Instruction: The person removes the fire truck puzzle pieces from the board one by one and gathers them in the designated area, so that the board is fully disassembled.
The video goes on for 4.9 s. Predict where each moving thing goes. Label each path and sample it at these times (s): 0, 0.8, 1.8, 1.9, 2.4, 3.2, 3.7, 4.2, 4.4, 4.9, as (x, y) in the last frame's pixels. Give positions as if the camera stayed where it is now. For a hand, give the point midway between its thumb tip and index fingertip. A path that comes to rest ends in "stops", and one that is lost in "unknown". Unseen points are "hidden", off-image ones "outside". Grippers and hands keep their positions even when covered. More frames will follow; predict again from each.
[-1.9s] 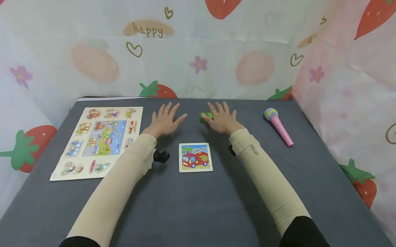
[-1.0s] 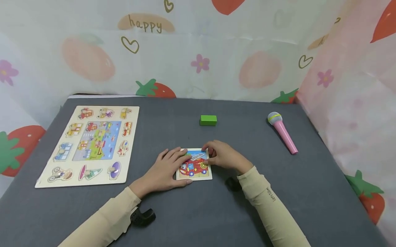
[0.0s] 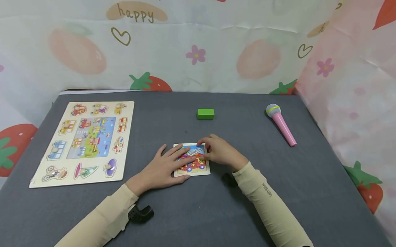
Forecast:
blue puzzle piece with white ladder tip: (200, 149) (200, 149) (200, 147) (200, 147) (212, 143) (244, 142) stops
right hand: (197, 150) (197, 149) (197, 143) (197, 143) (210, 138) (239, 137) (238, 136) (203, 154) (200, 156) (199, 157)

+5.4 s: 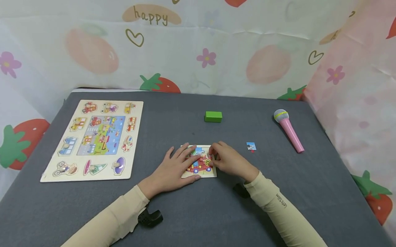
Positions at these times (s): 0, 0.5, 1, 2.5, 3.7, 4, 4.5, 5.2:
red puzzle piece with yellow hose reel: (208, 161) (207, 161) (208, 161) (255, 160) stops
left hand: (198, 163) (201, 173) stops
right hand: (207, 158) (206, 155) (207, 153) (253, 153) (251, 156) (243, 152) (210, 164) (209, 166)

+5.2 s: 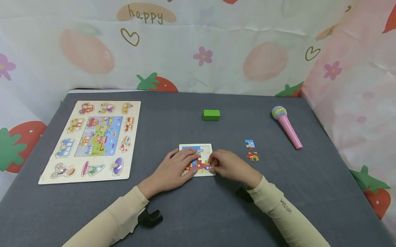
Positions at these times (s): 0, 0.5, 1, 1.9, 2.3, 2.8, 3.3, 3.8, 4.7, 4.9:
red and yellow corner puzzle piece with rear wheel: (208, 167) (208, 167) (215, 165) (258, 171) stops
right hand: (207, 165) (208, 163) (216, 160) (254, 165) (253, 165) (253, 163) (217, 151) (199, 149) (198, 145) (197, 145)

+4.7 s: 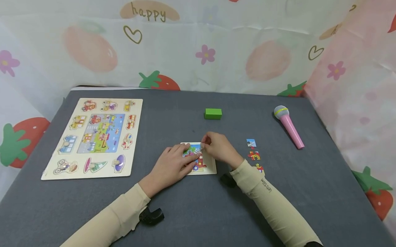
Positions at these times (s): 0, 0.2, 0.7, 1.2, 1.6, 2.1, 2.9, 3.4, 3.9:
blue and green puzzle piece with sky: (196, 148) (196, 147) (197, 146) (232, 139) (236, 142) stops
right hand: (199, 144) (199, 143) (200, 143) (231, 136) (235, 137) (234, 141) (219, 134) (197, 152) (197, 154)

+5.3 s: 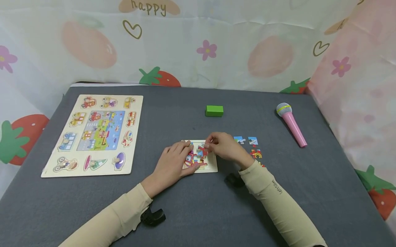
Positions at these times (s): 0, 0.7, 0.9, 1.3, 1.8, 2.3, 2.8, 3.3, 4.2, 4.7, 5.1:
red puzzle piece with blue truck window: (201, 152) (242, 154) stops
red and yellow edge puzzle piece with front wheel: (200, 165) (200, 165) (200, 165) (200, 165) (200, 165) (197, 165) (198, 165) (197, 165) (246, 169) stops
right hand: (204, 145) (239, 148) (239, 147) (239, 144) (214, 152) (200, 161) (200, 162) (201, 159) (245, 163) (243, 163) (227, 153)

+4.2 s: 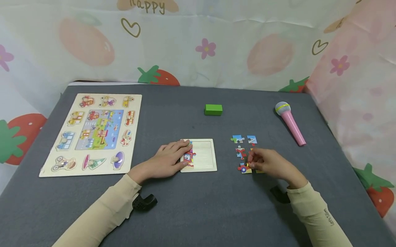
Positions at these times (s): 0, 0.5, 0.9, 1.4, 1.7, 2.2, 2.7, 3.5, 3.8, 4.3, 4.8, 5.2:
blue corner puzzle piece with green tree: hidden hidden hidden (187, 146) (187, 146) (187, 146) (187, 145) (220, 139) stops
right hand: (244, 162) (243, 161) (226, 152) (192, 147) (190, 147) (188, 146) (188, 140) (219, 134) (220, 135) (220, 139) (213, 140) (194, 151)

